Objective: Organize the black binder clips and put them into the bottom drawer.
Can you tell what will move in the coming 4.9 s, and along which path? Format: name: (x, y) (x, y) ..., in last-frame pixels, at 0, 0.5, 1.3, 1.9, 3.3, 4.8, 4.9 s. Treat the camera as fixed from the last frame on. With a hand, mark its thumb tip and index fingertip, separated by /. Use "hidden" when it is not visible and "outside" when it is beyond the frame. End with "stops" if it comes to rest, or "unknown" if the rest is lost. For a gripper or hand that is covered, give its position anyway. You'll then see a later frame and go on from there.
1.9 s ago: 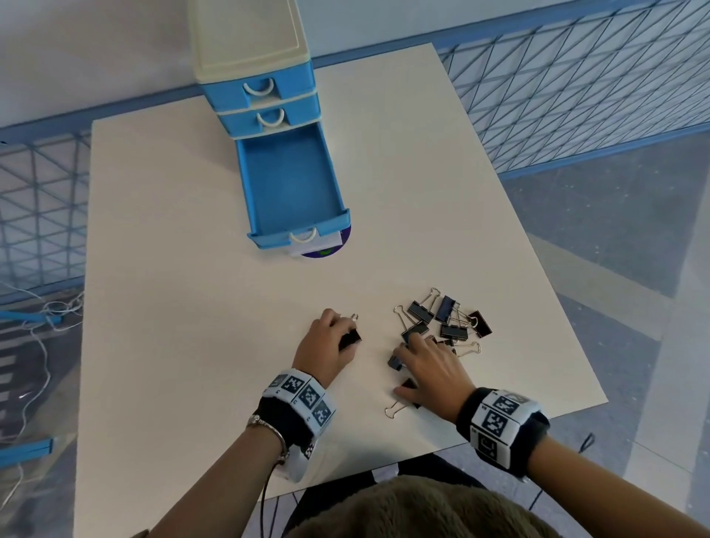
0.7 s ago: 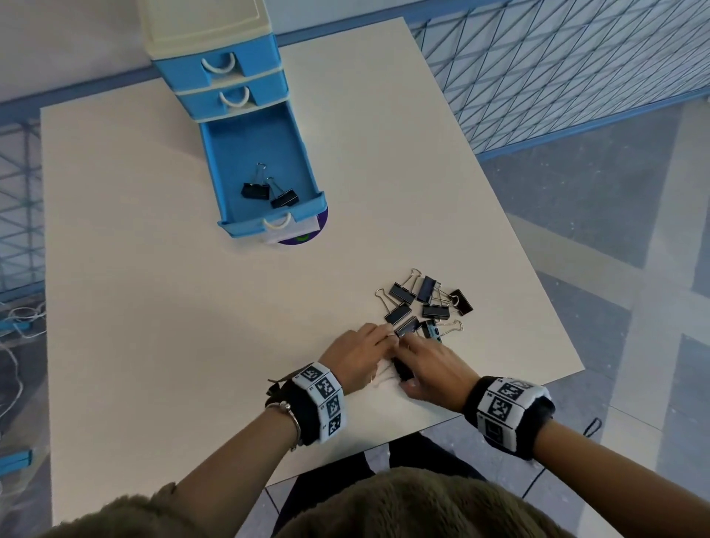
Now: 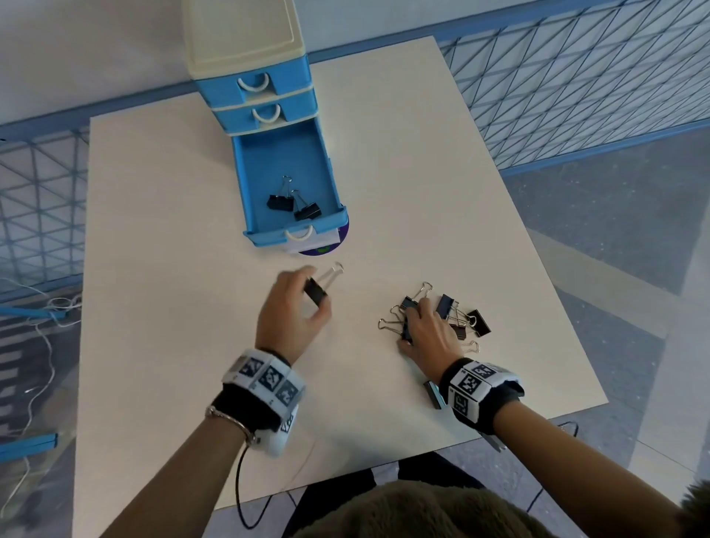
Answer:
black binder clip: (316, 291) (276, 207) (263, 219) stops
bunch of black binder clips: (407, 327) (396, 314) (292, 151) stops
pair of black binder clips: (409, 304) (409, 304) (409, 304) (404, 321) (303, 246) (267, 181) (267, 181)
black binder clip: (445, 306) (445, 306) (445, 306) (435, 309) (299, 174) stops
black binder clip: (478, 323) (478, 323) (478, 323) (478, 323) (478, 323) (485, 325) (493, 328)
black binder clip: (457, 331) (457, 331) (457, 331) (457, 331) (457, 331) (421, 319) (425, 318)
left hand: (330, 298)/(317, 272) (280, 207)/(271, 192) (394, 322)/(399, 296) (406, 335)/(411, 311) (308, 261)/(301, 225) (409, 344)/(426, 330) (423, 350)/(441, 340)
right hand: (405, 336)/(411, 319) (383, 325)/(393, 302) (407, 231)/(404, 219) (432, 321)/(432, 291) (309, 169)/(298, 153) (482, 337)/(480, 314) (484, 340)/(491, 317)

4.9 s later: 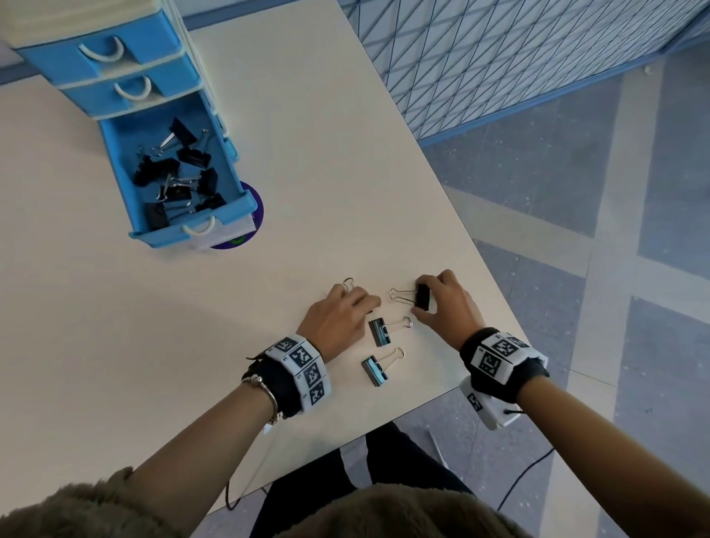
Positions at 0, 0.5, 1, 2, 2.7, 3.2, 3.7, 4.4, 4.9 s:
blue plastic drawer: (175, 170) (175, 170) (175, 170) (175, 170) (175, 170) (175, 170) (175, 170) (175, 162) (180, 144)
black binder clip: (422, 296) (421, 349) (364, 381) (273, 253) (157, 131) hidden hidden hidden hidden
black binder clip: (352, 297) (366, 307) (286, 309) hidden hidden hidden hidden hidden hidden
black binder clip: (379, 332) (379, 331) (310, 319) (230, 307) (141, 164) hidden hidden hidden hidden
black binder clip: (375, 371) (375, 371) (365, 380) (297, 258) (208, 159) hidden hidden hidden hidden
left hand: (355, 330)/(371, 317) (371, 330)/(381, 318) (294, 329)/(305, 313) (231, 317)/(233, 296) (132, 202)/(140, 166) (133, 387)/(160, 373) (171, 491)/(173, 473) (175, 481)/(162, 467) (167, 482)/(154, 462)
right hand: (414, 309)/(419, 285) (401, 351)/(412, 323) (356, 389)/(364, 349) (290, 265)/(294, 250) (198, 167)/(201, 152) (193, 161)/(186, 125) (221, 221)/(229, 171) (208, 195)/(218, 145) (188, 153)/(223, 99)

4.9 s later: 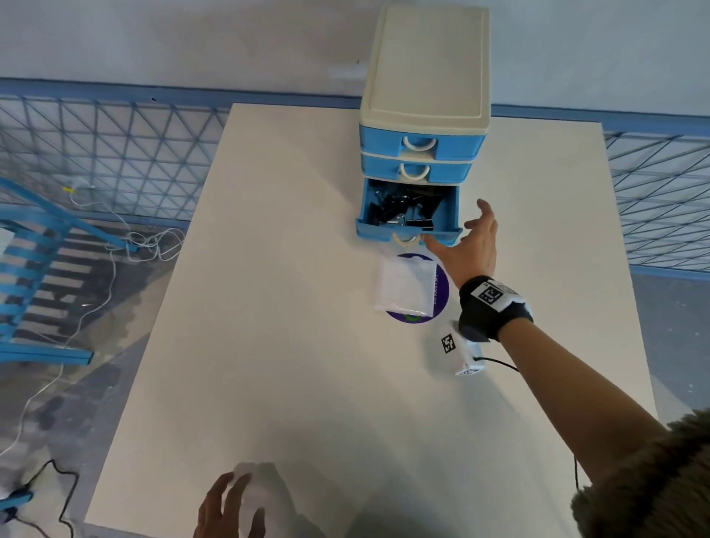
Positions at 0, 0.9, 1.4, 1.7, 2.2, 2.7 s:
blue plastic drawer: (408, 214) (411, 194) stops

